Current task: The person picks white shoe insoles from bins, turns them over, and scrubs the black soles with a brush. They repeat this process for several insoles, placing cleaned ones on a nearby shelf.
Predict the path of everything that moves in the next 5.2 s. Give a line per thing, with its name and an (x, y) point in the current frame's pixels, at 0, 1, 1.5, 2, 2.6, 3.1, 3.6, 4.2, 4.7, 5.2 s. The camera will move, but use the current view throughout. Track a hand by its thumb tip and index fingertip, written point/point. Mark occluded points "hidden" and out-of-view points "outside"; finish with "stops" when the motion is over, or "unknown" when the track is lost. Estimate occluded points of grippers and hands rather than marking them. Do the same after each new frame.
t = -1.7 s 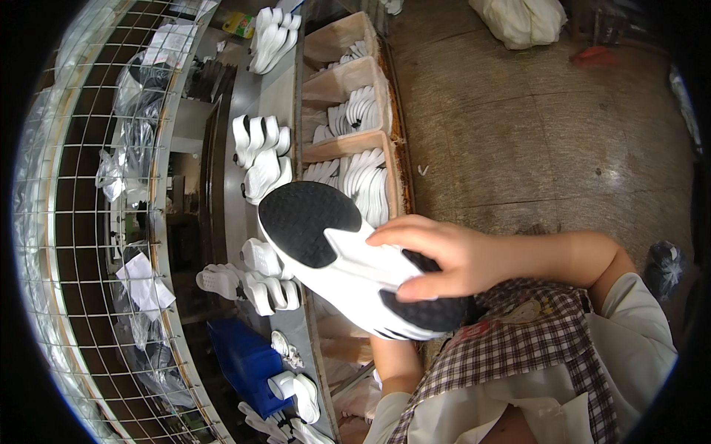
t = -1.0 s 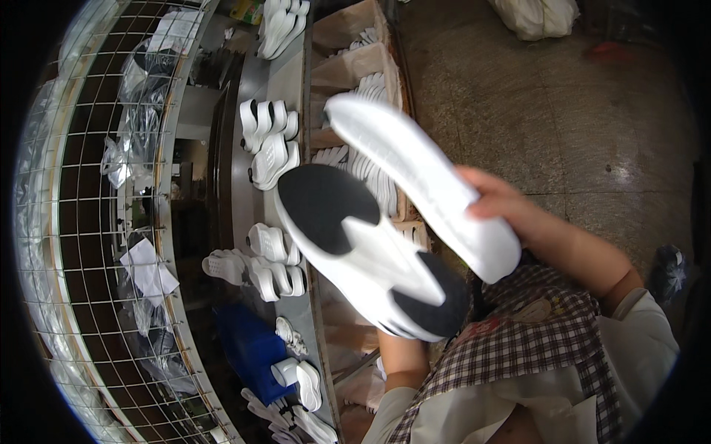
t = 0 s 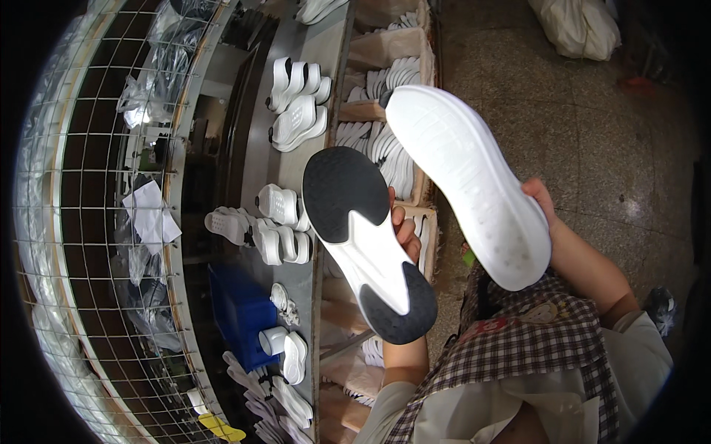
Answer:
white shoe sole with black tread: (472, 185) (463, 189) (405, 184) (434, 176) (436, 193) (337, 370) (340, 425) (330, 441) (319, 430) (323, 421)
stack of white and black shoe soles: (367, 244) (360, 236) (375, 240) (246, 208) (257, 205) stops
small white scrub brush: hidden hidden hidden hidden hidden (286, 384) (286, 384) (293, 370) (254, 382) (278, 345)
left hand: (362, 228)/(391, 194) (378, 205)/(387, 180) (371, 216)/(385, 206) (247, 196)/(245, 198) (242, 239)/(228, 234) (335, 392)/(336, 356) (342, 443)/(333, 422) outside/(323, 437) outside/(309, 427) (320, 436)/(313, 418)
right hand: (519, 190)/(473, 182) (510, 187)/(468, 182) (426, 204)/(410, 168) (456, 179)/(442, 166) (467, 209)/(445, 187) (357, 358)/(344, 348) (304, 379)/(299, 377) (299, 370)/(296, 359) (257, 378)/(253, 371) (275, 338)/(275, 333)

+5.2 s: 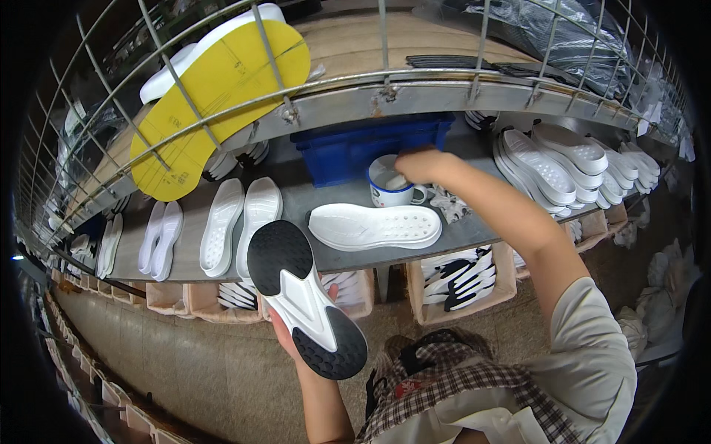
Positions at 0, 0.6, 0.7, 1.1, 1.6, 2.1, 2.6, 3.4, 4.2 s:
white shoe sole with black tread: (303, 301) (317, 305) (324, 305) (334, 316) (339, 316) (336, 317) (314, 313) (316, 293) (316, 297)
small white scrub brush: (398, 180) (353, 263) (345, 326) (342, 353) (342, 334) (349, 227) (434, 196) (357, 219) (370, 214)
left hand: (265, 310)/(286, 278) (279, 301)/(317, 275) (285, 302)/(321, 278) (295, 308)/(334, 288) (302, 309)/(334, 288) (294, 307)/(337, 285) (278, 316)/(309, 289) (282, 300)/(304, 274) (285, 309)/(306, 279)
right hand: (407, 173)/(408, 170) (393, 255)/(379, 246) (388, 309)/(371, 302) (380, 328)/(362, 327) (384, 325)/(365, 325) (379, 238)/(368, 231) (442, 211)/(438, 211) (374, 231)/(366, 228) (342, 209)/(343, 206)

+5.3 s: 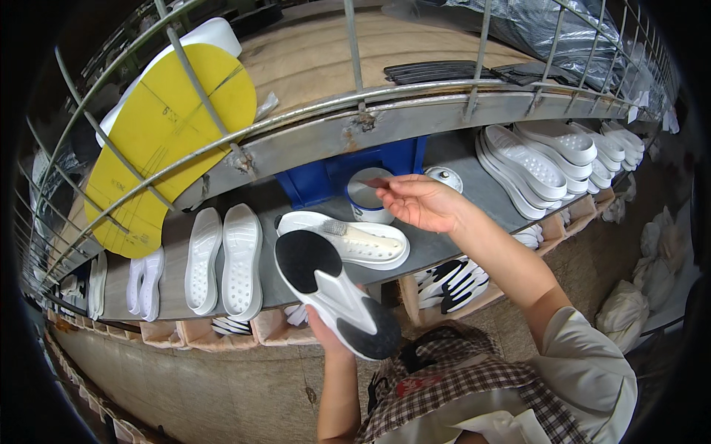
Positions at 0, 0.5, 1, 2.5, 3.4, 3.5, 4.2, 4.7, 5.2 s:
white shoe sole with black tread: (336, 295) (326, 326) (331, 332) (349, 367) (365, 383) (366, 383) (368, 381) stops
small reddish-brown sandpaper piece: (378, 183) (375, 183) (392, 185) (386, 394) (393, 417) (394, 417) (395, 417) (391, 413) (391, 410)
left hand: (304, 304)/(332, 277) (294, 339)/(316, 306) (300, 344)/(323, 314) (316, 386)/(347, 349) (330, 400)/(368, 366) (331, 401)/(368, 366) unknown
right hand: (393, 180)/(378, 182) (388, 176)/(379, 182) (380, 198)/(381, 187) (388, 401)/(384, 394) (404, 419)/(400, 412) (404, 420)/(401, 413) (402, 419)/(399, 413) (401, 415)/(400, 410) (402, 412)/(400, 408)

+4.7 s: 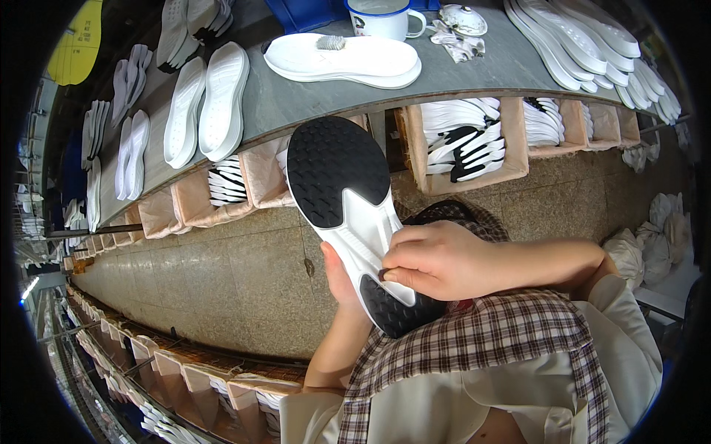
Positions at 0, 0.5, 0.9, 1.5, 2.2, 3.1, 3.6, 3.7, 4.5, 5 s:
white shoe sole with black tread: (360, 226) (360, 222) (364, 220) (365, 220) (367, 218) stops
left hand: (314, 244)/(361, 205) (315, 239)/(361, 204) (317, 235)/(364, 201) (319, 234)/(369, 199) (321, 230)/(369, 198) (315, 233)/(371, 195) (323, 232)/(370, 197) stops
right hand: (396, 279)/(395, 272) (397, 275)/(396, 269) (399, 276)/(396, 269) (401, 275)/(398, 268) (402, 268)/(402, 263) (404, 272)/(401, 263) (404, 269)/(401, 261) (405, 271)/(402, 262) (407, 271)/(404, 265) (406, 272)/(408, 262)

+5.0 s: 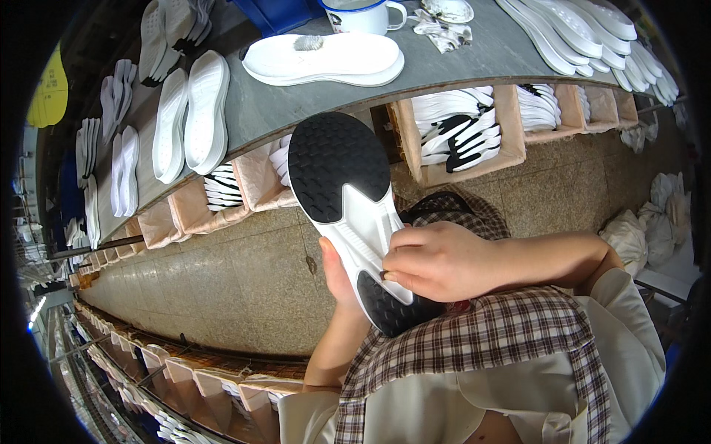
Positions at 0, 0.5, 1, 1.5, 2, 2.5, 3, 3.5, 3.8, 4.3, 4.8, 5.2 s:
white shoe sole with black tread: (360, 223) (356, 222) (264, 212) (268, 197) (267, 142) (251, 146) (271, 125) (270, 102) (259, 105) (237, 117) (252, 105) (254, 109)
small white scrub brush: (330, 47) (330, 47) (330, 47) (330, 47) (330, 46) (328, 43) (437, 26) (420, 34) stops
small reddish-brown sandpaper piece: (384, 274) (380, 279) (457, 97) (443, 27) hidden hidden hidden hidden hidden hidden hidden hidden
red pen: hidden hidden hidden hidden hidden hidden hidden hidden hidden hidden (392, 135) (340, 148)
left hand: (310, 241)/(361, 202) (307, 242)/(361, 201) (221, 258)/(251, 168) (223, 232)/(245, 168) (218, 172)/(251, 114) (206, 177)/(233, 117) (262, 129)/(243, 120) (291, 134)/(235, 118) (280, 136)/(225, 127) (261, 147)/(208, 142) (278, 142)/(221, 134) (292, 152)/(241, 139)
right hand: (396, 279)/(398, 269) (392, 283)/(391, 273) (463, 91)/(452, 88) (446, 23)/(449, 24) (358, 61)/(355, 51) (356, 56)/(357, 50) (446, 38)/(440, 34) (427, 219)/(422, 220) (427, 210)/(428, 210) (426, 204)/(428, 202) (434, 148)/(423, 150) (395, 159)/(386, 152)

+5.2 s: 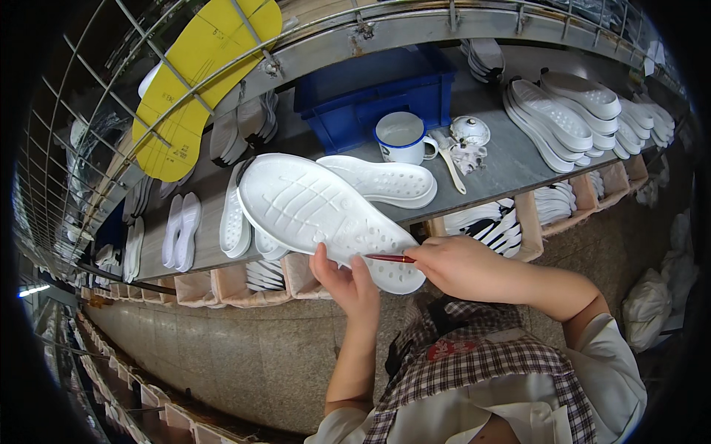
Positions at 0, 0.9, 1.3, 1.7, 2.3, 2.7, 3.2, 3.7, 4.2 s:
white shoe sole with black tread: (329, 222) (333, 219) (362, 175) (375, 172) (375, 172) hidden hidden hidden hidden
stack of white and black shoe soles: (582, 103) (582, 103) (582, 103) (582, 103) (582, 103) (582, 103) (588, 116) (631, 233) (597, 279)
red pen: (391, 259) (466, 255) hidden hidden hidden hidden hidden hidden hidden
left hand: (355, 258)/(318, 242) (339, 240)/(304, 228) (366, 197)/(342, 180) (392, 213)/(368, 194) (525, 156)/(517, 124) (523, 64)/(507, 47) (589, 107)/(585, 103) (603, 164)/(588, 162) (553, 280)/(543, 275)
right hand: (428, 267)/(422, 263) (469, 274)/(463, 260) (465, 310)/(462, 309) (495, 324)/(495, 322) (569, 294)/(563, 294) (587, 188)/(573, 186) (588, 156)/(573, 166) (649, 257)/(637, 247) (621, 286)/(606, 284)

